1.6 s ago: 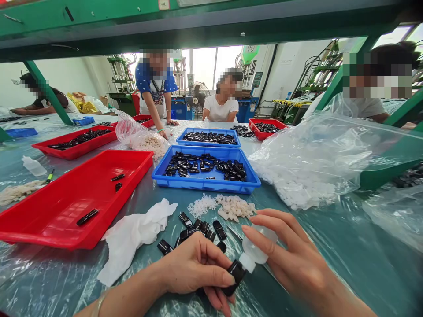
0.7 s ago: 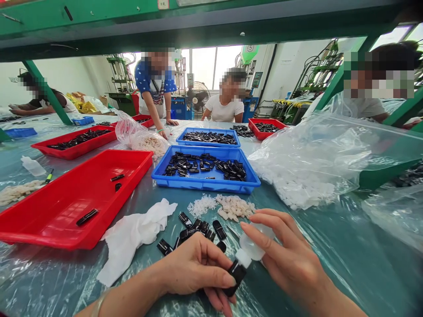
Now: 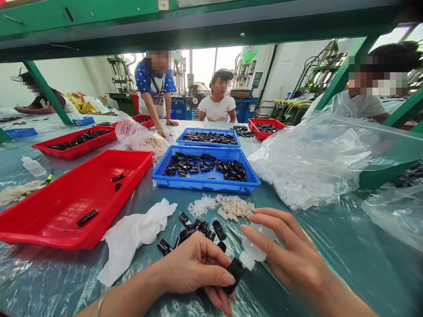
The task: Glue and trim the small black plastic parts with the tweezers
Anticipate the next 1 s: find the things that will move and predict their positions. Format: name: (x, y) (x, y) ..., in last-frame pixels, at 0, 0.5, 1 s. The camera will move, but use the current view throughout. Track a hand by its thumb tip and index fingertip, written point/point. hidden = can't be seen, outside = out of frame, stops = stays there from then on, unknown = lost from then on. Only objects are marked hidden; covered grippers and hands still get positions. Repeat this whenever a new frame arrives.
small black plastic part: (233, 274) (223, 241) (216, 229)
translucent glue bottle: (256, 245) (266, 212) (270, 210)
left hand: (238, 282)/(241, 290) (234, 253)/(233, 248) (225, 234)/(225, 235)
right hand: (268, 234)/(244, 232) (257, 214)/(261, 209) (259, 210)/(267, 202)

